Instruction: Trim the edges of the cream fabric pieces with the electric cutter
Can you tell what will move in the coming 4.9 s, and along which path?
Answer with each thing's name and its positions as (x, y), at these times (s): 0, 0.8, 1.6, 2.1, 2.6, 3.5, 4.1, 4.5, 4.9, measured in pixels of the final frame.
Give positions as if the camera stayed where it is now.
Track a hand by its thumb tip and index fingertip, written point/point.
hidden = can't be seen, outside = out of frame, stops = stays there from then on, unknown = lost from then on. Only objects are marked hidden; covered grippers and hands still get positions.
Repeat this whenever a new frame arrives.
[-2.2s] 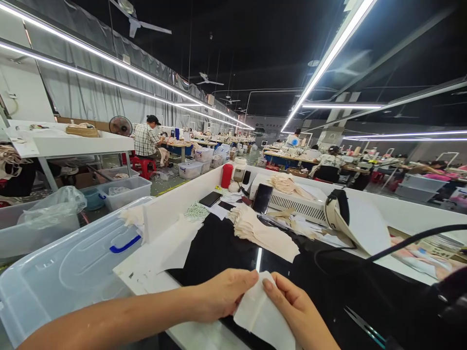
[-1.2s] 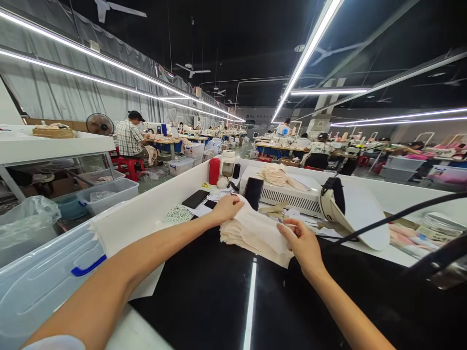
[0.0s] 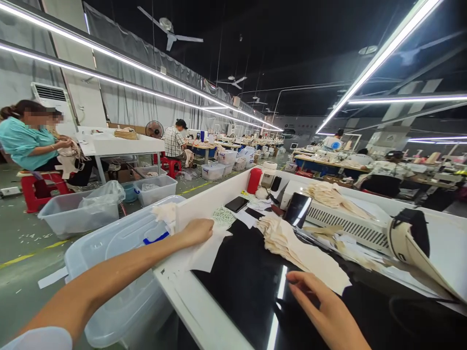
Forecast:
cream fabric piece: (207, 251) (264, 319) (263, 322) (266, 349) (272, 321) (289, 349) outside outside outside
black electric cutter: outside outside outside outside outside outside outside outside (448, 300)
left hand: (217, 234)/(214, 230) (272, 276)/(258, 299) (279, 286)/(256, 297) (289, 313)/(262, 320) (262, 297)/(252, 300) (280, 342)/(280, 346) unknown
right hand: (287, 283)/(286, 280) (281, 293)/(271, 307) (276, 342)/(270, 345) outside/(264, 335) (301, 299)/(303, 312) outside outside outside (391, 283)/(424, 290)

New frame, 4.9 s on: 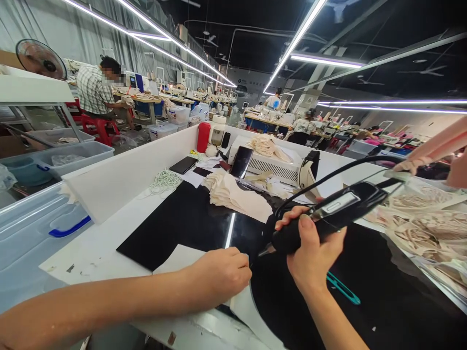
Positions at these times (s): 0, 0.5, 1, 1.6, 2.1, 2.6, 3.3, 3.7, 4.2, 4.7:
cream fabric piece: (239, 299) (237, 307) (235, 306) (230, 310) (231, 314) stops
black electric cutter: (330, 214) (278, 189) (295, 192) (298, 192) (293, 191) hidden (294, 193) hidden (293, 193) (298, 193)
right hand: (298, 211)/(315, 209) (294, 214)/(305, 202) (290, 216)/(302, 204) (289, 217)/(301, 206) (289, 215)/(301, 204) (292, 216)/(301, 204) (286, 216)/(300, 207) (292, 215)/(304, 205) (284, 216)/(298, 206) (281, 216)/(296, 206)

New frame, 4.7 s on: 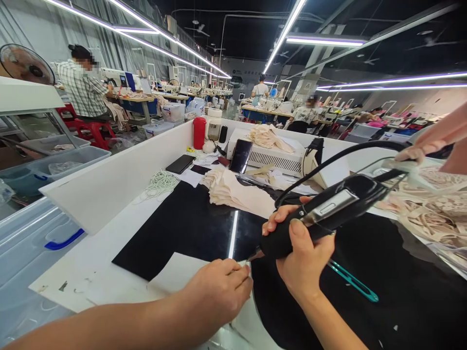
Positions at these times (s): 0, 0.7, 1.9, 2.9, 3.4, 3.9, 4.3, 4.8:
cream fabric piece: (239, 321) (185, 274) (195, 261) stops
black electric cutter: (327, 212) (318, 216) hidden (397, 259) (401, 262) (406, 266) (410, 268) (408, 272)
left hand: (244, 282)/(247, 283) (252, 285)/(245, 283) (262, 299)/(254, 292) (265, 325)/(263, 298) (266, 323)/(258, 295) (268, 328)/(260, 297) (266, 327)/(266, 301) (264, 324)/(266, 300)

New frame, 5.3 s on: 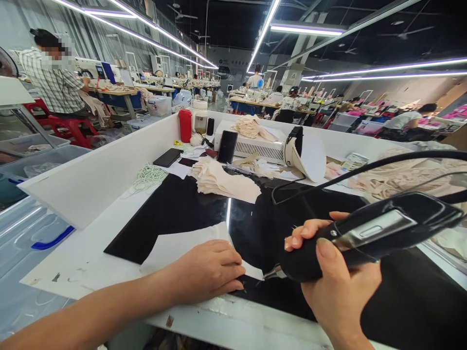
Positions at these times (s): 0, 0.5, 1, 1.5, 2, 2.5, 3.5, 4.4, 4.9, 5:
cream fabric piece: (184, 246) (185, 246) (186, 246) (185, 245) (186, 245) (185, 245) (211, 281) (206, 282) stops
black electric cutter: (369, 235) (334, 215) (345, 219) (344, 220) (342, 225) (359, 231) (338, 200) (308, 197) (310, 204) (310, 204)
left hand: (247, 288)/(244, 277) (247, 289)/(245, 277) (247, 288)/(246, 276) (246, 287)/(244, 278) (247, 288)/(246, 276) (247, 286)/(243, 277) (229, 262)/(232, 265) (237, 268)/(253, 241) (236, 268)/(245, 250) (235, 268)/(244, 249)
right hand: (312, 232)/(331, 218) (290, 216)/(310, 203) (296, 216)/(314, 204) (299, 220)/(319, 208) (291, 226)/(309, 212) (305, 230)/(323, 215) (298, 203)/(312, 202) (278, 197)/(291, 197) (276, 206)/(290, 201) (274, 207)/(289, 202)

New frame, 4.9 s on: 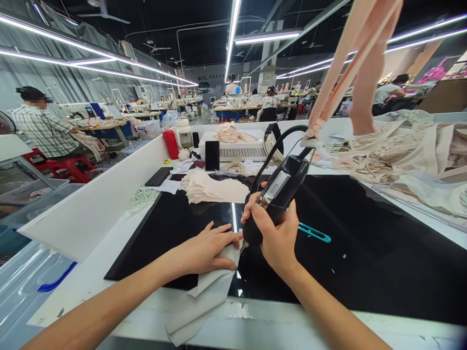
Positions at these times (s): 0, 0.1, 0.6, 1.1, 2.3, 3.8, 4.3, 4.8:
cream fabric piece: (208, 292) (208, 291) (208, 292) (208, 293) (226, 268) (221, 275) stops
black electric cutter: (277, 194) (277, 195) (278, 198) (276, 201) (285, 208) (259, 184) (263, 185) (264, 187)
left hand: (236, 272)/(242, 252) (235, 272)/(242, 251) (235, 273)/(240, 252) (235, 277)/(241, 251) (220, 246)/(234, 245) (220, 248)/(231, 250) stops
right hand: (249, 202)/(263, 195) (248, 204)/(262, 197) (247, 209)/(262, 194) (245, 213)/(259, 199) (251, 219)/(266, 203) (235, 187)/(253, 179) (236, 190)/(255, 181) (237, 194)/(256, 183)

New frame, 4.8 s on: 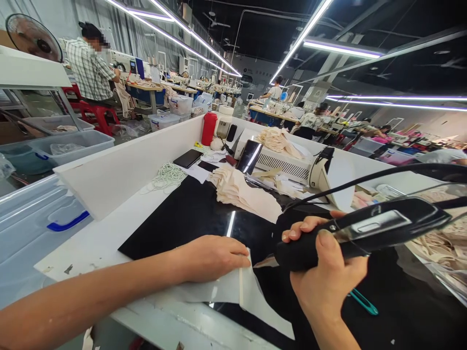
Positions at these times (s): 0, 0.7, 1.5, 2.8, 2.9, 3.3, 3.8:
cream fabric piece: (231, 289) (230, 288) (240, 295) (236, 294) (237, 295) (204, 262) (203, 261)
black electric cutter: (361, 232) (369, 241) (389, 251) (393, 264) (415, 274) (464, 320) (425, 292)
left hand: (236, 261)/(247, 268) (234, 264)/(247, 270) (244, 283)/(246, 292) (240, 289)/(247, 292) (241, 290)/(248, 293) (251, 308)/(257, 310) (248, 306)/(259, 310)
right hand: (313, 224)/(335, 217) (317, 232)/(336, 222) (335, 242)/(351, 230) (334, 253)/(352, 241) (345, 257)/(362, 243) (371, 291)/(390, 273) (354, 275)/(368, 259)

